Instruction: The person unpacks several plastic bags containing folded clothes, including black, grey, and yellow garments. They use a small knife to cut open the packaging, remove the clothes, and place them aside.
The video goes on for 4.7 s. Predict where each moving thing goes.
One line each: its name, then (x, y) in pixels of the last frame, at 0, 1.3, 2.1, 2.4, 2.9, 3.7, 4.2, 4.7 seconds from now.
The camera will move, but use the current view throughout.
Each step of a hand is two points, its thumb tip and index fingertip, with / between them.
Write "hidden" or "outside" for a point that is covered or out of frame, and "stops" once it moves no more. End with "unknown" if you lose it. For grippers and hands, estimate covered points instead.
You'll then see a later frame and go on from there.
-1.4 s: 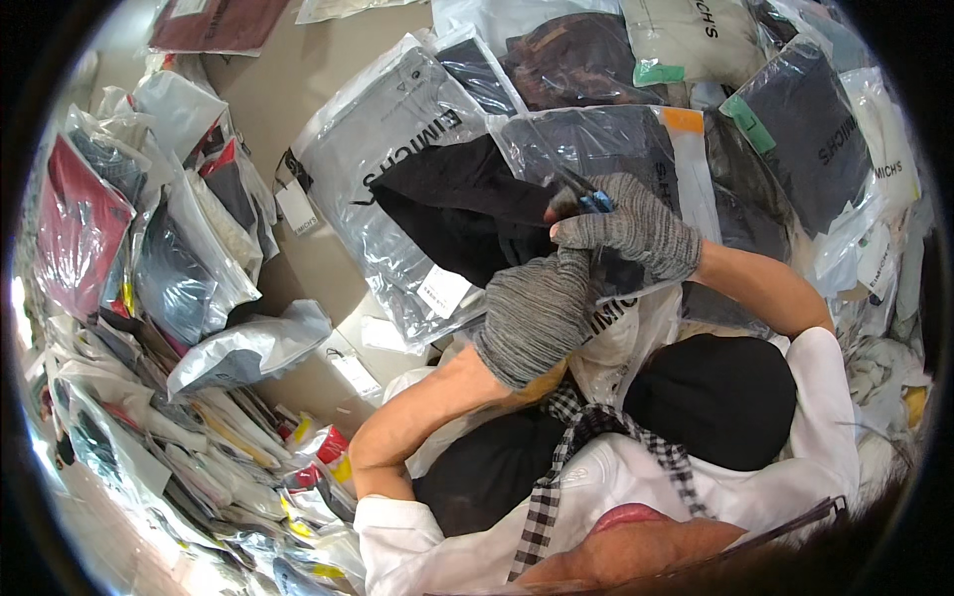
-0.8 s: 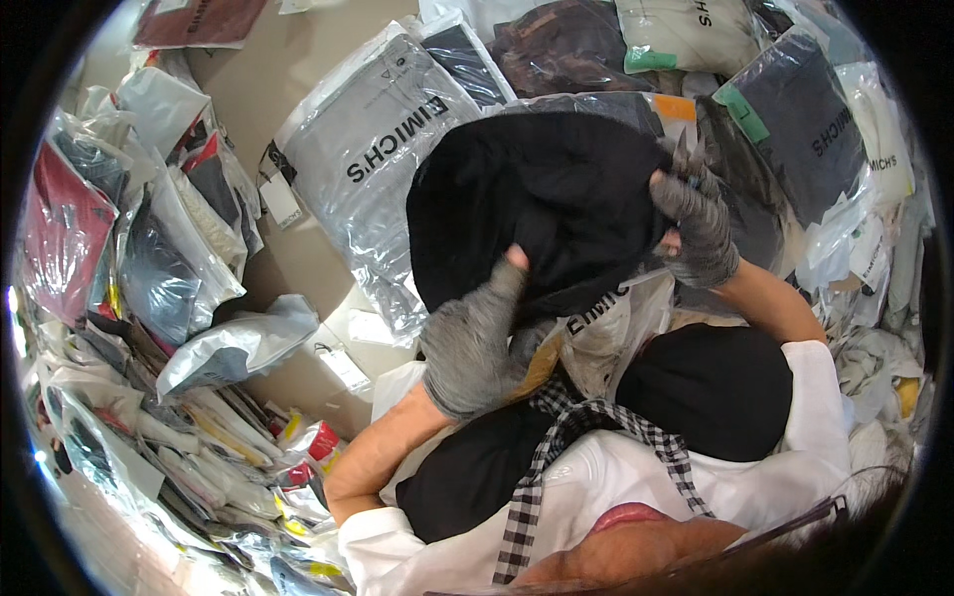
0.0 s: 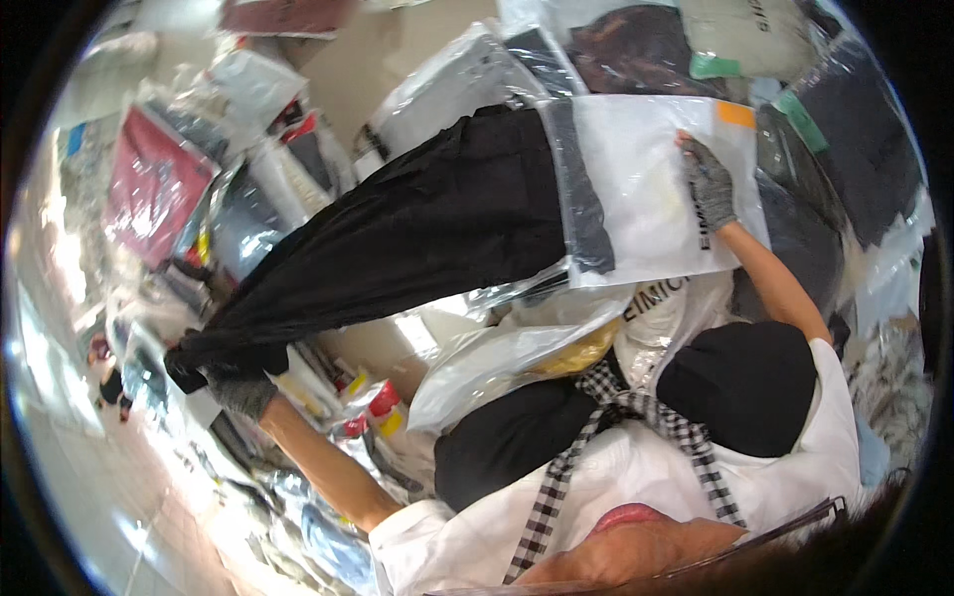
black garment: (425, 223) (548, 169) (495, 195) (510, 185) (489, 198) (495, 196) (498, 207) (544, 152)
plastic bag with orange sticker: (656, 191) (664, 260) stops
blue-handled thread snips: hidden (645, 125) (527, 106) (585, 84) (459, 181) (489, 120) (545, 19) hidden
left hand: (208, 352)/(193, 335) (431, 222)/(418, 222) (474, 249)/(450, 241) (444, 232)/(442, 232) (561, 239)/(557, 235) (608, 331)/(616, 319) (491, 219)/(477, 204) (448, 26)/(438, 20)
right hand: (686, 153)/(679, 139) (630, 143)/(628, 144) (514, 145)/(521, 127) (567, 110)/(571, 95) (460, 210)/(473, 182) (576, 19)/outside (585, 170)/(507, 75) (800, 194)/(798, 163)

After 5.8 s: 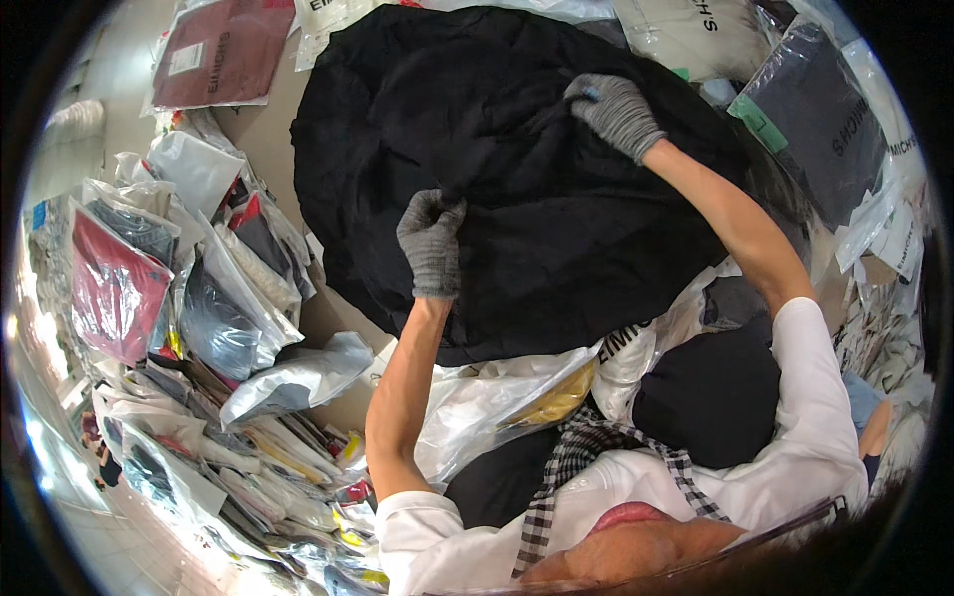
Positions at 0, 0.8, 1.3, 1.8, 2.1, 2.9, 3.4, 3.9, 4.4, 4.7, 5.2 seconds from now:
black garment: (507, 179) (519, 181) (539, 175) (522, 195) (559, 191) (519, 179) (503, 183) (487, 188) (485, 192) (481, 200) (483, 203)
blue-handled thread snips: (574, 98) (603, 132) (673, 197) (752, 198) (851, 195) (650, 195) (504, 216) (503, 231) (523, 290) (521, 294) (512, 344)
small white fabric label: hidden hidden hidden hidden hidden (461, 189) (456, 268) (459, 290) (462, 312) (461, 322) (465, 331)
left hand: (463, 203)/(455, 195) (482, 241)/(477, 248) (584, 286)/(568, 250) (402, 128)/(412, 100) (451, 135)/(455, 94) (439, 136)/(448, 140) (435, 215)/(442, 208) (450, 286)/(434, 279) (459, 339)/(463, 341) (457, 332)/(470, 326) (456, 342)/(468, 342)
right hand: (570, 104)/(568, 90) (565, 171)/(555, 170) (641, 221)/(630, 220) (721, 256)/(704, 200) (813, 237)/(807, 187) (667, 95)/(660, 68) (477, 247)/(469, 227) (479, 271)/(471, 243) (482, 313)/(470, 294) (485, 304)/(468, 279) (499, 328)/(517, 364)

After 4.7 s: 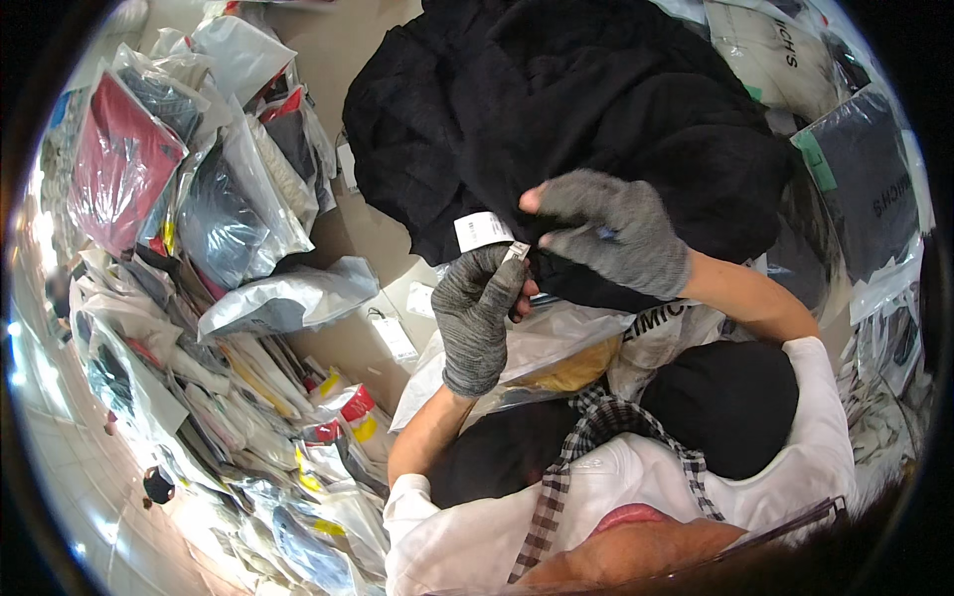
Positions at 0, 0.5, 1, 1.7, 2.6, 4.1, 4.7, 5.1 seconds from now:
black garment: (566, 134) (567, 138) (569, 139) (577, 144) (666, 140) (549, 71) (694, 243) (674, 236)
blue-handled thread snips: (599, 232) (567, 289) (556, 286) (564, 257) (790, 227) outside hidden hidden
small white fabric label: (516, 253) (516, 265) (530, 267) (520, 288) hidden hidden hidden hidden
left hand: (511, 262)/(522, 261) (505, 274)/(515, 279) (523, 281)/(528, 278) (512, 292)/(514, 295) (598, 85)/(603, 59) unknown
right hand: (557, 234)/(546, 203) (560, 268)/(564, 313) (570, 304)/(543, 278) (583, 297)/(564, 282) (777, 215)/(774, 206) outside unknown

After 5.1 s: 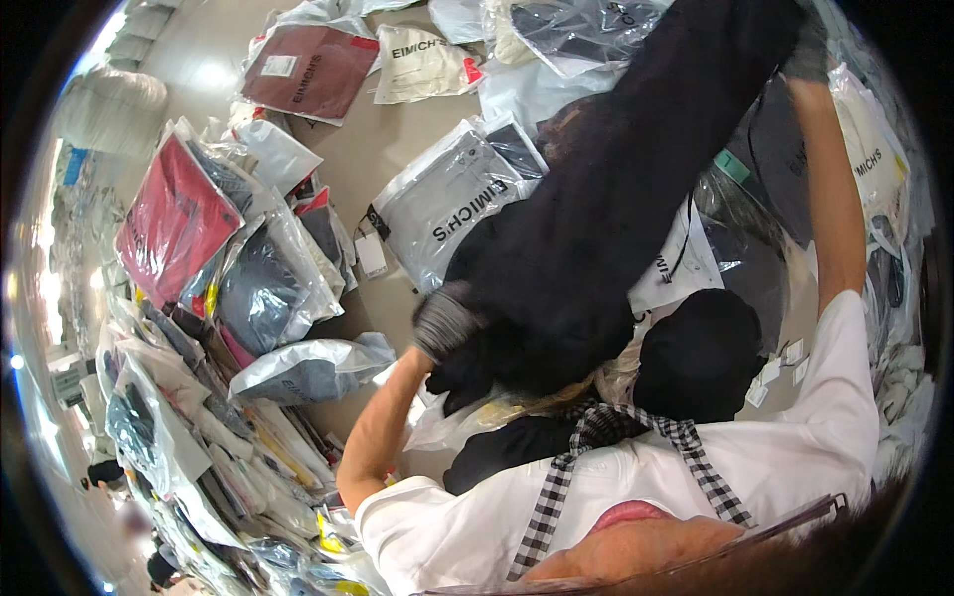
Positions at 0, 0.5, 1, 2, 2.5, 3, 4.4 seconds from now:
black garment: (589, 231) (333, 268) (414, 315) (454, 296) (497, 301) (527, 253) (596, 184)
plastic bag with orange sticker: (678, 261) (678, 261) (678, 261) (600, 225) (621, 201) (605, 182) (603, 156)
blue-handled thread snips: hidden hidden (392, 245) (570, 245) (589, 219) (607, 244) hidden
left hand: (490, 314)/(485, 291) (291, 302)/(275, 277) (358, 306)/(336, 293) (469, 298)/(464, 281) (555, 273)/(557, 255) (581, 237)/(587, 211) (618, 199)/(611, 171)
right hand: outside (534, 76)/(494, 65) (378, 255)/(371, 252) (544, 259)/(559, 262) (587, 234)/(587, 228) (588, 232)/(585, 222) (629, 246)/(632, 233)

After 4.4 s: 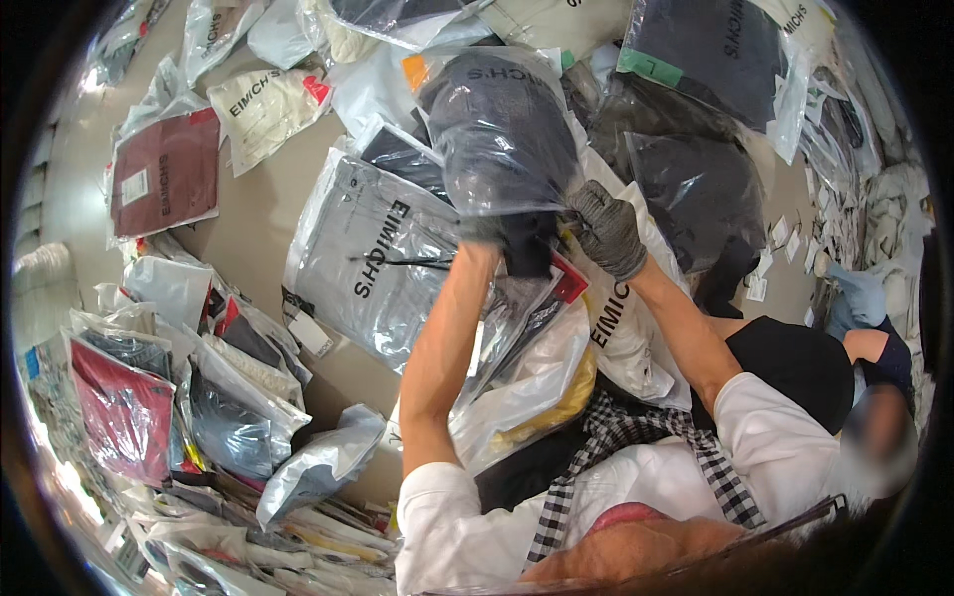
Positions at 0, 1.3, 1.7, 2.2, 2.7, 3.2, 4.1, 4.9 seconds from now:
black garment: (504, 164) (491, 62) (522, 61) hidden hidden hidden hidden hidden
plastic bag with orange sticker: (499, 131) (491, 50) (544, 71) (517, 1) hidden hidden hidden hidden
blue-handled thread snips: hidden hidden (656, 76) hidden hidden hidden (424, 159) (411, 135)
bagged grey garment: (388, 261) (388, 261) (388, 261) (388, 261) (414, 270) (399, 273) (583, 194) (571, 194)
white hang tag with black cord: (477, 350) (477, 350) (477, 350) (477, 350) (466, 332) (463, 332) (534, 198) (517, 190)
left hand: (538, 169)/(516, 138) (537, 130)/(537, 92) (471, 120)/(468, 100) (351, 215)/(335, 201) (467, 332)/(447, 316) (470, 334)/(441, 328) (444, 213)/(451, 211) (540, 282)/(543, 293)
right hand: (572, 219)/(570, 204) (589, 124)/(590, 108) (604, 79)/(612, 69) outside unknown

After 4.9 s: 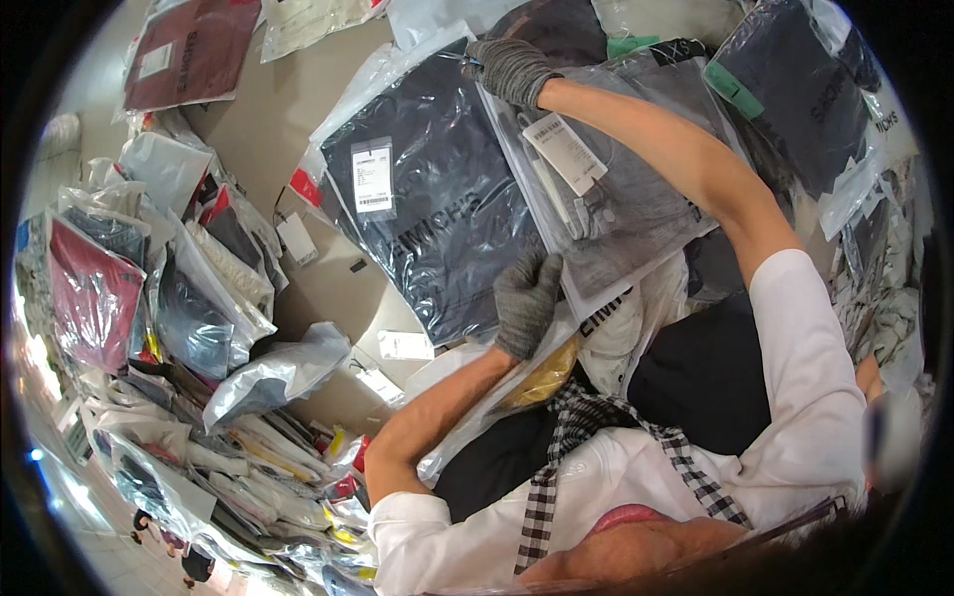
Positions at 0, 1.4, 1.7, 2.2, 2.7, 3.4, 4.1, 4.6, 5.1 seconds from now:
blue-handled thread snips: (471, 61) hidden (569, 227) (543, 253) (528, 265) (519, 248) (532, 282) (510, 285) (511, 283)
bagged grey garment: (619, 179) (607, 198) (600, 204) (578, 199) stops
white hang tag with black cord: (565, 153) hidden (458, 218) (358, 264) (455, 356) (511, 353) stops
left hand: (556, 255)/(554, 266) (563, 210)/(550, 172) (448, 220)/(448, 208) (368, 274)/(363, 257) (436, 349)/(437, 325) (493, 253)/(488, 252) (483, 281)/(479, 286) (487, 289)/(483, 293) (477, 287)/(475, 294)
right hand: (465, 69)/(480, 61) (553, 219)/(555, 218) (557, 237)/(548, 227) (525, 276)/(528, 282) (517, 249)/(521, 272) (511, 236)/(501, 253) (515, 266)/(530, 290) (513, 284)/(491, 271) (507, 284)/(509, 292)

